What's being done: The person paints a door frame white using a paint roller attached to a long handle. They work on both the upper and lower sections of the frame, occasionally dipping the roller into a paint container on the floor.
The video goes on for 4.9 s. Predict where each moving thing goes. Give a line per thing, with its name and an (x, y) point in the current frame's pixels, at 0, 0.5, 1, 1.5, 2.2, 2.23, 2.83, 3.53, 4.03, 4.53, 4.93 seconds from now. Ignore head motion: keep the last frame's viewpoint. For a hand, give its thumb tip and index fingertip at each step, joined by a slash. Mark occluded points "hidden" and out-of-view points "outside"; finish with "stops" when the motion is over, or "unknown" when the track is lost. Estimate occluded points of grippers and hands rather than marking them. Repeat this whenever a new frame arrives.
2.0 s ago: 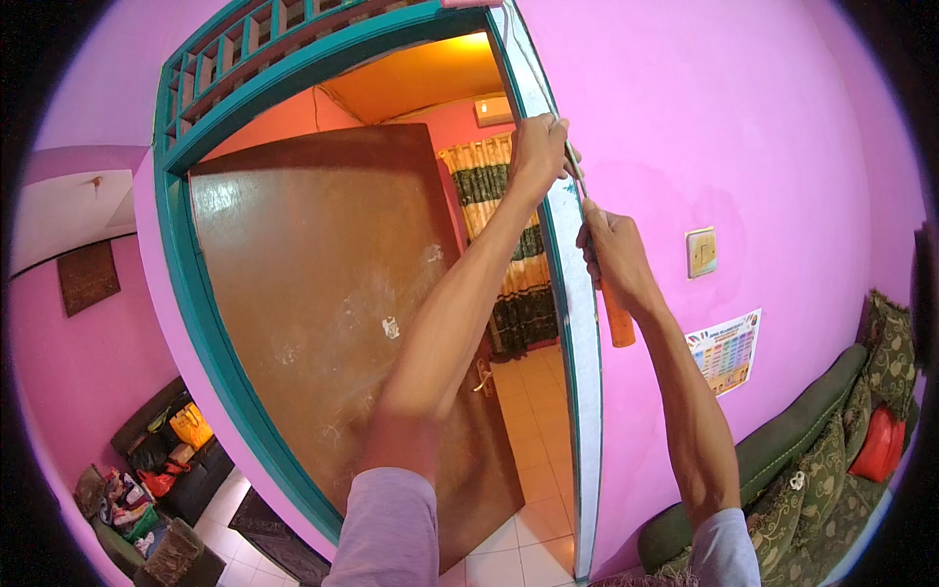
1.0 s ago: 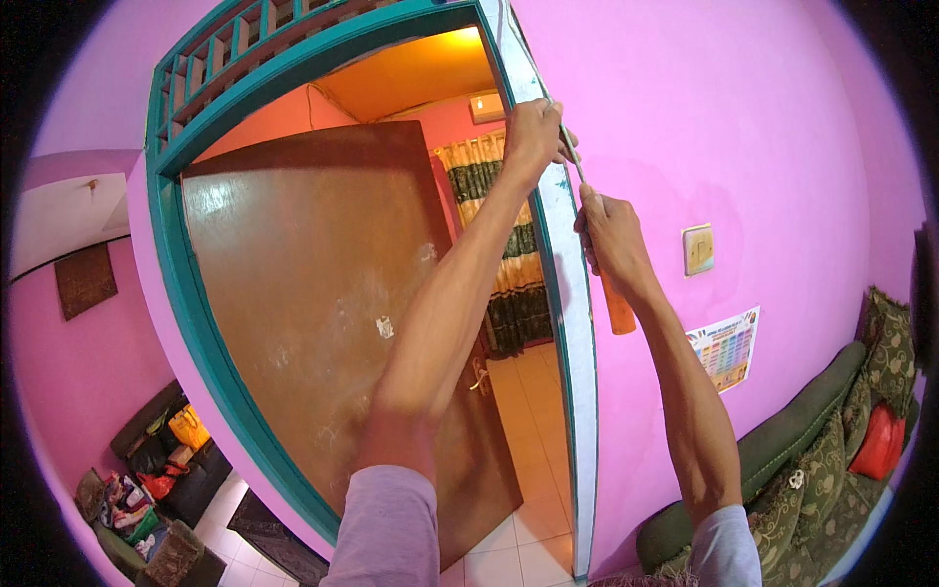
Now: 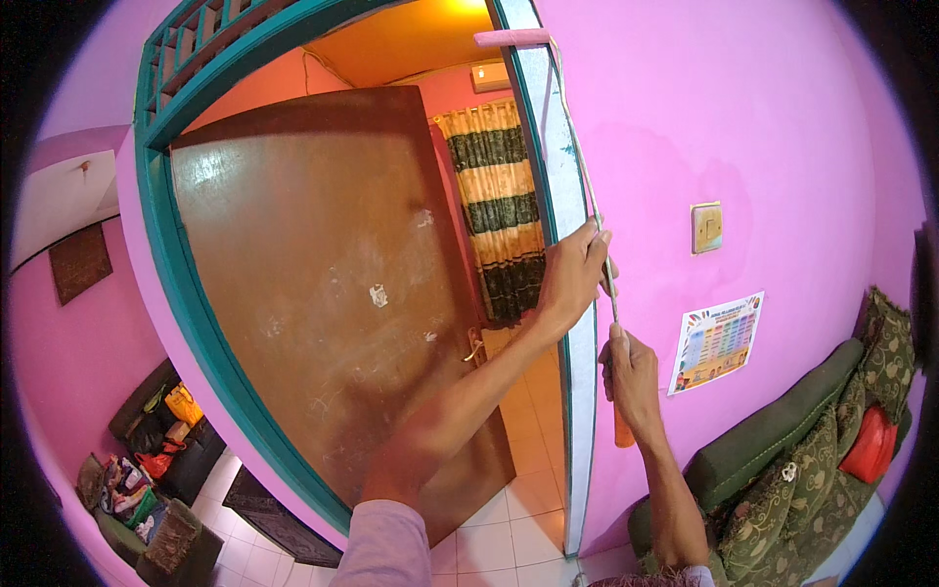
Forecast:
long-handled pink paint roller: (596, 213) (588, 210) (599, 264) (601, 307) (602, 347) (602, 347) (606, 323) (605, 406) (605, 363) (604, 429) (605, 442)
left hand: (606, 234)/(609, 243) (598, 228)/(602, 235) (609, 296)/(608, 283) (612, 351)/(608, 327) (612, 400)/(609, 372) (613, 400)/(609, 372) (615, 375)/(612, 348) (610, 459)/(608, 433) (614, 422)/(610, 393) (609, 483)/(607, 458) (611, 491)/(609, 469)
right hand: (620, 323)/(605, 365) (612, 321)/(598, 360) (614, 379)/(601, 410) (614, 421)/(601, 448) (612, 462)/(600, 485) (613, 461)/(600, 484) (616, 438)/(604, 461) (609, 506)/(603, 522) (613, 478)/(604, 494) (607, 527)/(604, 541) (611, 535)/(606, 548)

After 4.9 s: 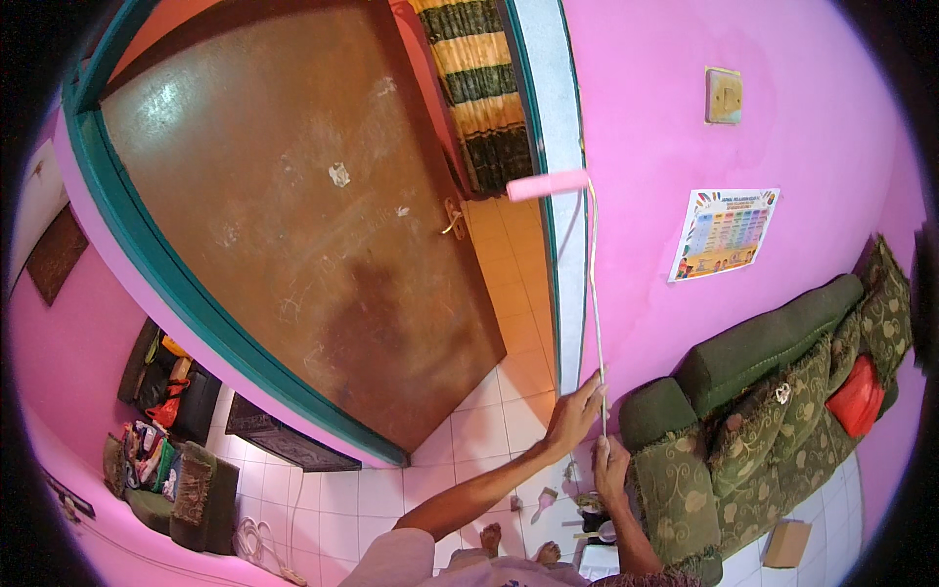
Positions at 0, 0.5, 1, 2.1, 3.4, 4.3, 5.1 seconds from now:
long-handled pink paint roller: (599, 332) (599, 318) (596, 357) (594, 412) (595, 433) (596, 441) (595, 498)
left hand: (605, 391)/(603, 364) (602, 372)/(602, 349) (600, 405)/(603, 386) (598, 446)/(602, 436) (599, 461)/(602, 453) (601, 466)/(603, 466) (596, 500)/(601, 503)
right hand: (603, 440)/(598, 453) (602, 429)/(597, 446) (600, 457)/(595, 471) (599, 495)/(596, 509) (599, 511)/(595, 523) (603, 518)/(599, 531) (608, 551)/(601, 565)

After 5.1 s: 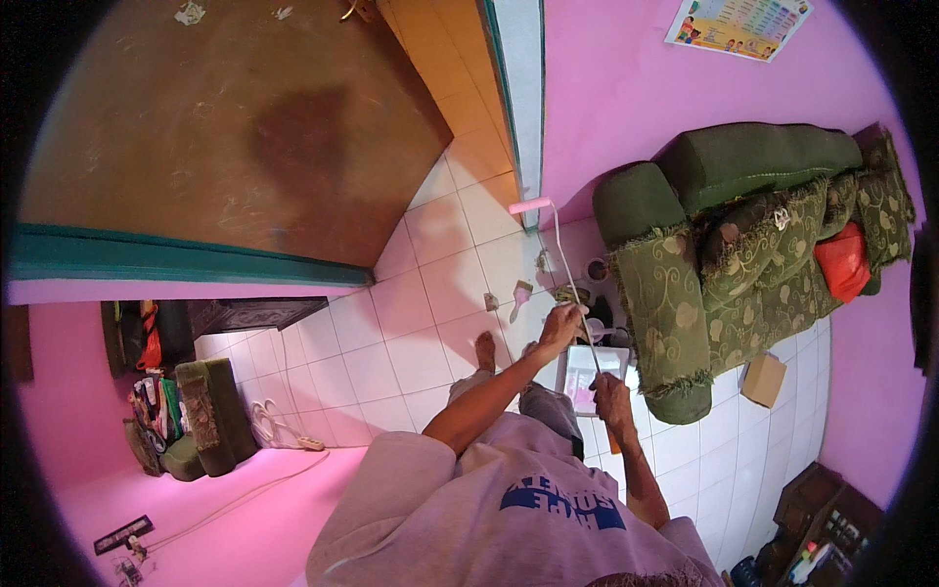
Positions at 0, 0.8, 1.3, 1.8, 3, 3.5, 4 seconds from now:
long-handled pink paint roller: (578, 305) (571, 279) (573, 277) (575, 276) (588, 269) (572, 306) (562, 344)
left hand: (580, 308)/(585, 310) (576, 280)/(579, 290) (576, 280)/(581, 287) (583, 283)/(588, 288) (595, 292)/(602, 296) (586, 336)/(584, 345) (564, 341)/(564, 353)
right hand: (599, 375)/(592, 390) (597, 343)/(592, 363) (597, 346)/(592, 366) (604, 355)/(596, 374) (617, 384)/(605, 408) (598, 421)/(596, 425) (574, 424)/(582, 416)

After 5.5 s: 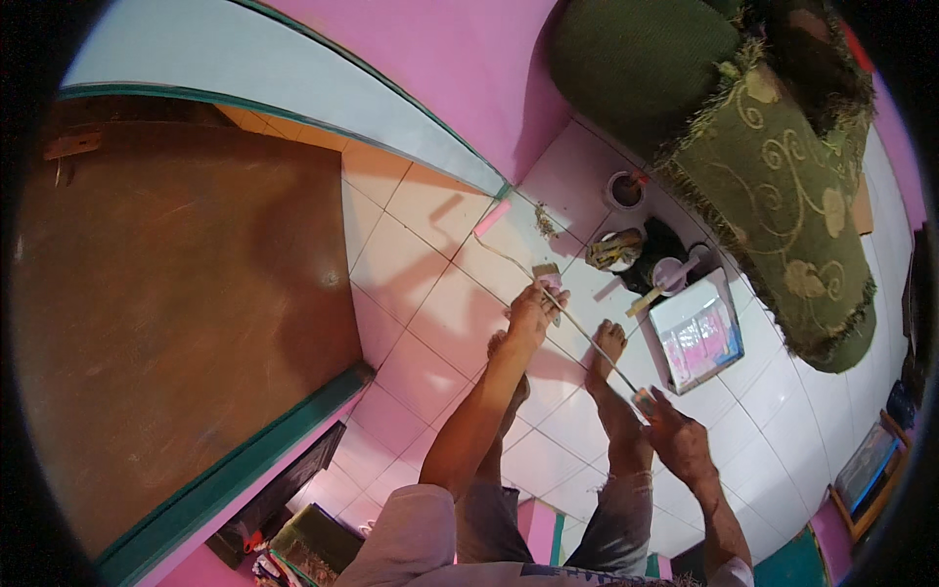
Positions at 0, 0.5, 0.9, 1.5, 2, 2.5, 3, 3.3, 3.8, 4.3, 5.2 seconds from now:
long-handled pink paint roller: (562, 310) (580, 288) (590, 268) (590, 251) (593, 243) (589, 259) (577, 267) (578, 263) stops
left hand: (534, 281)/(545, 285) (574, 284)/(587, 287) (572, 249)/(575, 253) (564, 224)/(569, 225) (570, 218)/(574, 221) (566, 242)/(574, 241) (534, 237)/(547, 236) (534, 227)/(548, 229) stops
right hand: (648, 432)/(656, 390) (688, 392)/(691, 377) (662, 335)/(661, 331) (650, 303)/(651, 300) (657, 298)/(658, 294) (665, 328)/(665, 310) (656, 325)/(641, 303) (649, 324)/(635, 301) (644, 317)/(629, 294) (641, 326)/(624, 302) (636, 321)/(622, 301)

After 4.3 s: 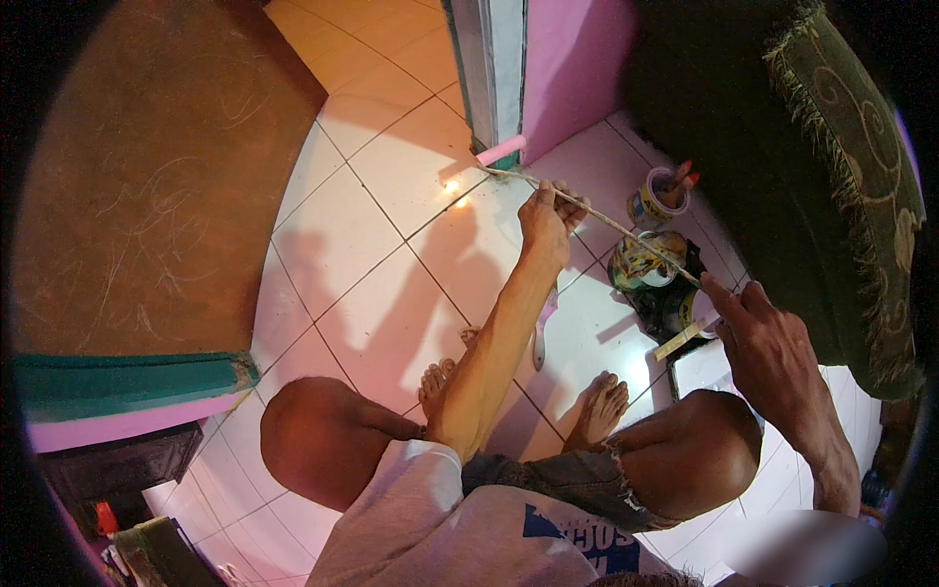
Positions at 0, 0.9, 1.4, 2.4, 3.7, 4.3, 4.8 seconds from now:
long-handled pink paint roller: (616, 226) (614, 232) (611, 225) (618, 232) (650, 216) (627, 216) (643, 212)
left hand: (542, 182)/(561, 187) (544, 190)/(563, 195) (535, 183)/(555, 187) (540, 185)/(559, 190) (558, 159)/(579, 168) (549, 172)/(568, 179) (562, 165)/(581, 172)
right hand: (738, 332)/(718, 283) (725, 328)/(709, 285) (723, 326)/(706, 277) (731, 339)/(711, 286) (785, 356)/(772, 297) (755, 328)/(741, 283) (782, 353)/(769, 301)

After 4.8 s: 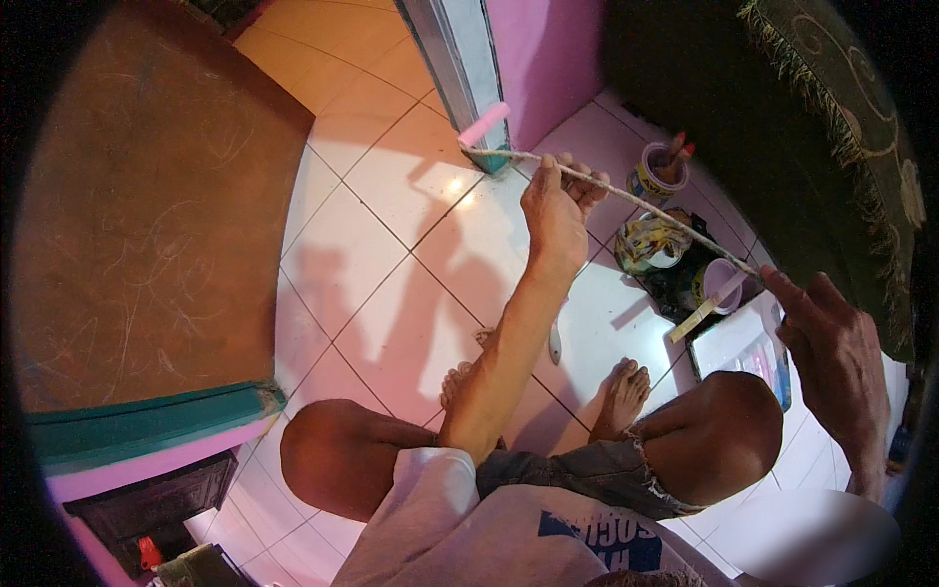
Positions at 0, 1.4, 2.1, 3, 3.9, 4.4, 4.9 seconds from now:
long-handled pink paint roller: (631, 198) (630, 238) (634, 216) (647, 207) (654, 205) (655, 216) (649, 211)
left hand: (546, 159)/(566, 164) (574, 182)/(584, 199) (566, 170)/(575, 185) (569, 157)/(577, 174) (573, 145)/(582, 162) (583, 156)/(591, 174) (571, 150)/(579, 167)
right hand: (789, 328)/(771, 275) (748, 352)/(738, 332) (732, 281)/(712, 280) (745, 273)/(730, 280) (759, 285)/(741, 291) (758, 306)/(751, 315) (753, 299)/(734, 298)

